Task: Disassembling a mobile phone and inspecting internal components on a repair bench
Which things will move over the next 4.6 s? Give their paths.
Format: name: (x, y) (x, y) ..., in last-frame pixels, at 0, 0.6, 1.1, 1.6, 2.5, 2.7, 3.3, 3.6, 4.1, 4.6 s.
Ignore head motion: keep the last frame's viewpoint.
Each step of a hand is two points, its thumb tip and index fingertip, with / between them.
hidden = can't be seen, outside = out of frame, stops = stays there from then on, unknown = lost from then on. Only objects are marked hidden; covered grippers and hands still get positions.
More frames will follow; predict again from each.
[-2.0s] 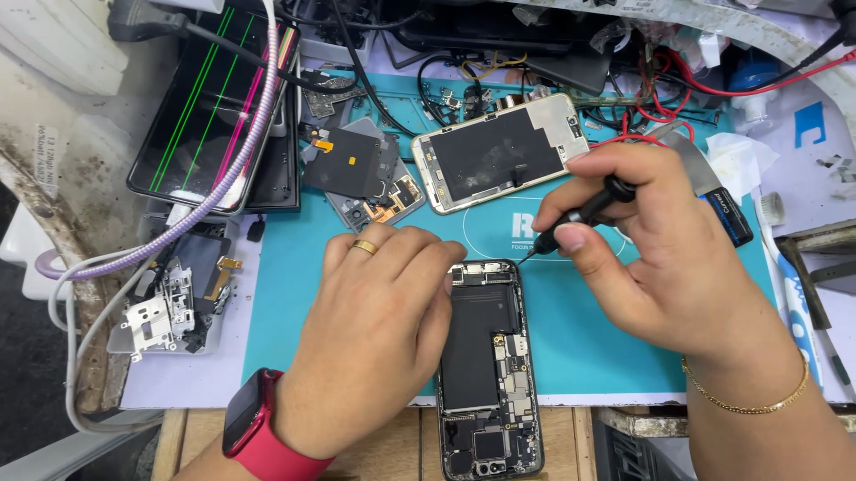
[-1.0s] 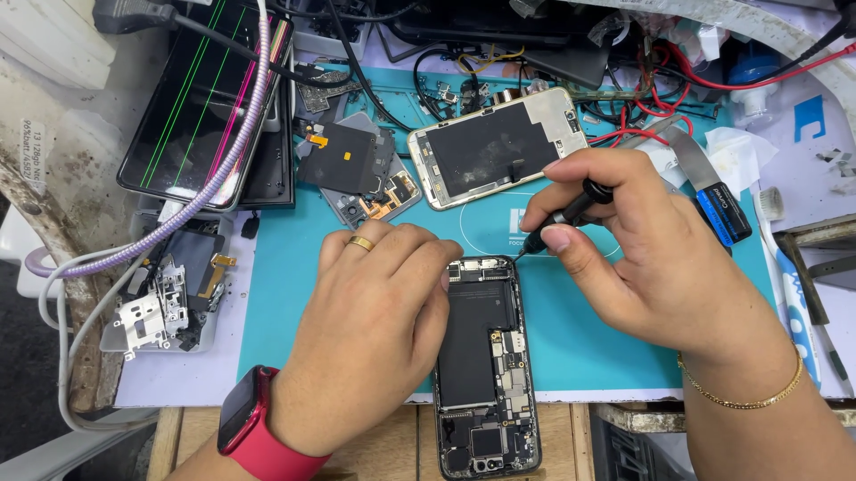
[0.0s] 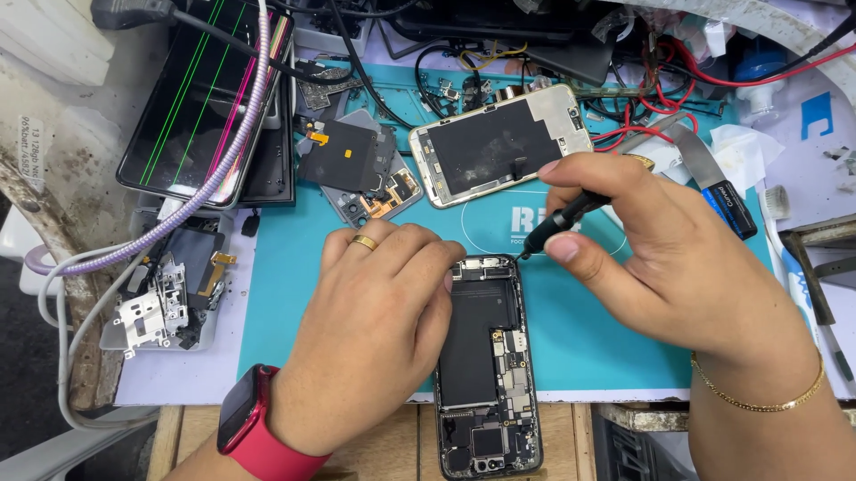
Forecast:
black precision screwdriver: (562, 219) (560, 224) (619, 185) (602, 220) (578, 247) (578, 247) (579, 245) (578, 246) (584, 230) (568, 240)
left hand: (441, 276)/(458, 263) (444, 280)/(458, 266) (444, 281)/(460, 268) (488, 309)/(478, 284) (483, 302)/(477, 304) (485, 302)/(476, 304) (485, 300)/(476, 301) (483, 298)/(474, 299) (467, 283)/(463, 288) (465, 282)/(464, 287)
right hand: (558, 241)/(554, 173) (550, 248)/(536, 186) (615, 196)/(605, 137) (602, 227)/(613, 186) (584, 261)/(599, 219) (585, 262)/(597, 219) (584, 259)/(599, 218) (587, 259)/(599, 219) (580, 237)/(580, 187) (562, 249)/(550, 201)

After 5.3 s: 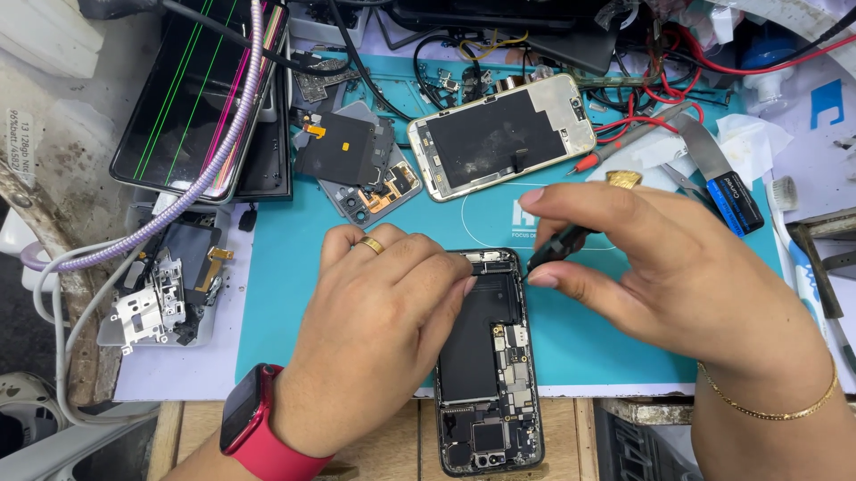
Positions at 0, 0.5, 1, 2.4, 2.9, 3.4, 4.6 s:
black precision screwdriver: (562, 242) (562, 247) (563, 238) (604, 232) (584, 250) (582, 251) (566, 270)
left hand: (468, 279)/(465, 281) (466, 279)/(462, 283) (468, 282)/(465, 283) (477, 288)/(466, 298) (478, 291)/(467, 301) (481, 291)/(465, 300) (445, 277)/(456, 270)
right hand: (538, 281)/(527, 204) (561, 269)/(527, 215) (555, 273)/(536, 191) (591, 253)/(641, 190) (576, 272)/(617, 227) (574, 272)/(615, 230) (554, 289)/(539, 232)

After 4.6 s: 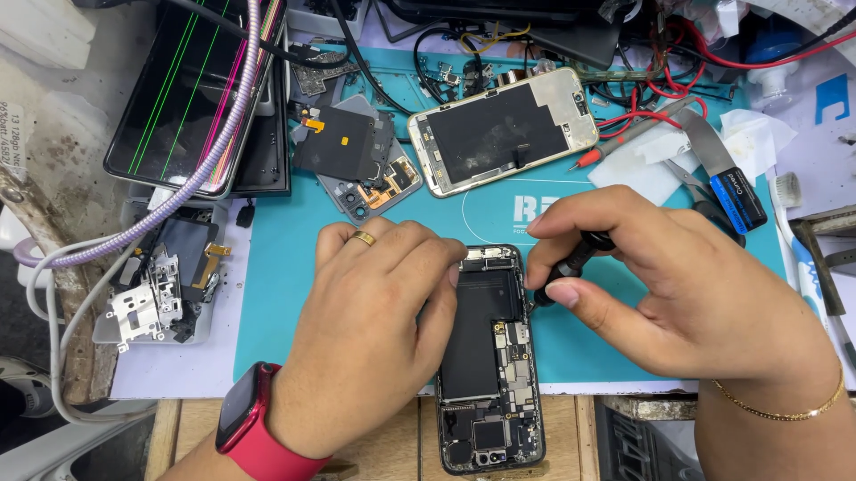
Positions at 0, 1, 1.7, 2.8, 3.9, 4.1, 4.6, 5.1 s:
black precision screwdriver: (570, 266) (559, 293) (567, 283) (562, 307) (569, 279) (560, 292) (737, 131) (792, 250)
right hand: (558, 286)/(543, 227) (546, 328)/(546, 270) (562, 318)/(550, 257) (569, 324)/(541, 301) (547, 317)/(548, 251) (552, 319)/(534, 275) (716, 145)/(777, 38) (808, 290)/(800, 230)

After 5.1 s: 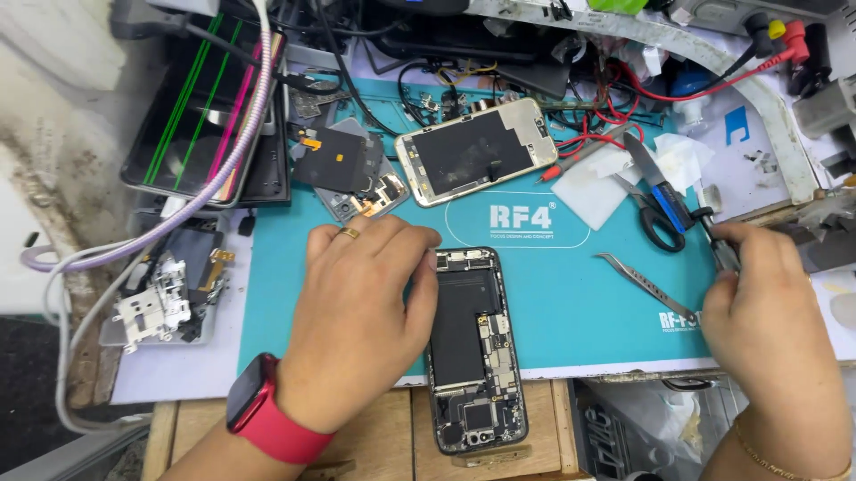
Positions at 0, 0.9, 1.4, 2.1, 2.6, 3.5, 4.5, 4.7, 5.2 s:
opened phone chassis with exposed battery and board: (475, 350) (474, 365) (502, 329) (490, 290) (482, 293) (452, 281) (451, 276) (450, 276) (449, 262)
curved metal tweezers: (646, 285) (656, 294) (683, 297) (627, 133) (603, 117) (607, 194) (560, 282) (557, 292) (556, 292)
left hand: (426, 259)/(434, 258) (439, 293)/(430, 284) (504, 393)/(534, 281) (464, 350)/(526, 237) (485, 351)/(501, 252) (456, 335)/(467, 229) (466, 328)/(471, 228) (466, 327)/(471, 229) (353, 199)/(380, 169)
right hand: (734, 281)/(723, 232) (646, 291)/(653, 278) (668, 296)/(674, 278) (606, 149)/(594, 144) (592, 120)/(586, 119) (603, 207)/(597, 203) (564, 286)/(582, 286) (559, 301)/(575, 302) (565, 294)/(579, 302)

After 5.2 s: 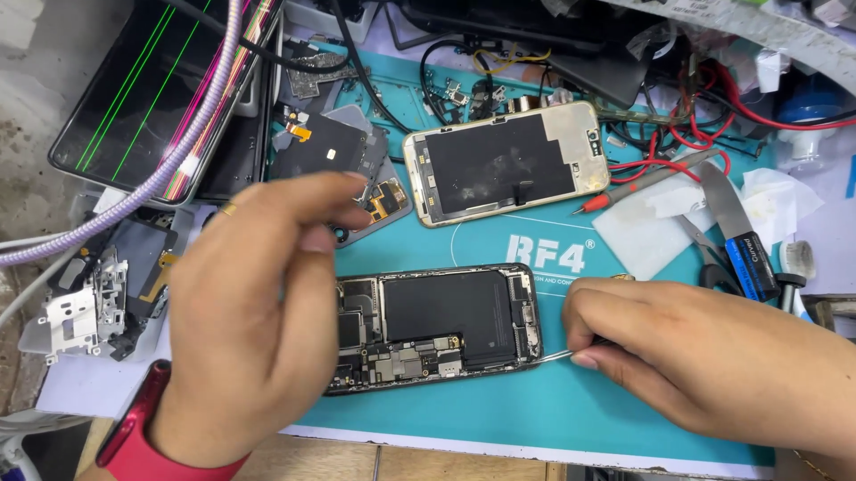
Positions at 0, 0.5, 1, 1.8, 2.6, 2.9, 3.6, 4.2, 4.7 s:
curved metal tweezers: (571, 353) (568, 354) (562, 357) (561, 358) (566, 358) (568, 359) (561, 368) (563, 368) (570, 367)
left hand: (309, 228)/(353, 190) (354, 320)/(421, 263) (366, 312)/(414, 268) (446, 385)/(468, 284) (448, 389)/(477, 298) stops
right hand: (582, 356)/(598, 368) (578, 357)/(596, 368) (575, 362)/(595, 368) (571, 361)/(583, 372) (575, 363)/(604, 370) (577, 364)/(606, 370) (574, 371)/(585, 380) (576, 373)/(597, 381) (587, 373)/(605, 383)

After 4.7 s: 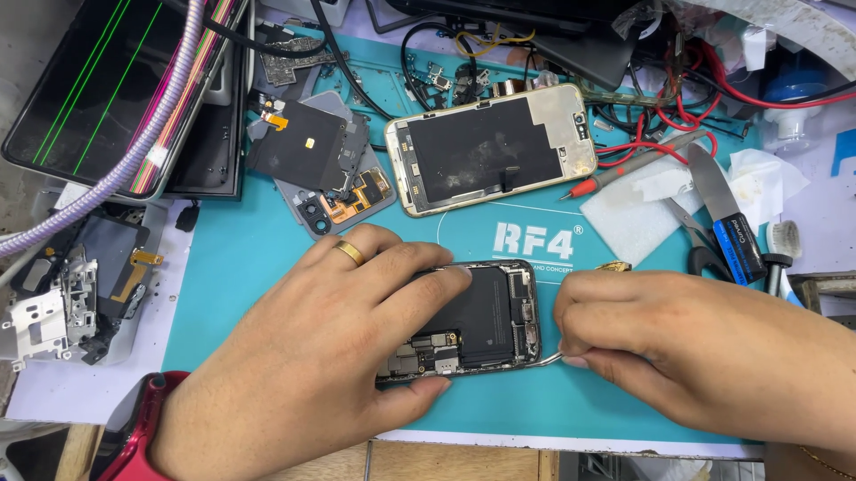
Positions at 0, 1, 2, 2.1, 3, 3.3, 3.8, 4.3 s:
opened phone chassis with exposed battery and board: (428, 323) (428, 323) (428, 324) (429, 323) (428, 323) (430, 330) (479, 331) (696, 130)
curved metal tweezers: (560, 354) (560, 347) (556, 354) (560, 352) (564, 351) (610, 274) (640, 269) (640, 269)
left hand: (442, 383)/(465, 282) (440, 381)/(465, 283) (442, 382)/(466, 286) (442, 384)/(465, 284) (442, 384)/(463, 285) (435, 391)/(472, 276) (469, 388)/(491, 296) (66, 194)/outside
right hand: (578, 359)/(596, 369) (570, 350)/(600, 355) (566, 360)/(591, 366) (572, 356)/(600, 363) (578, 357)/(597, 360) (612, 287)/(618, 279) (500, 392)/(493, 303) (703, 190)/(737, 123)

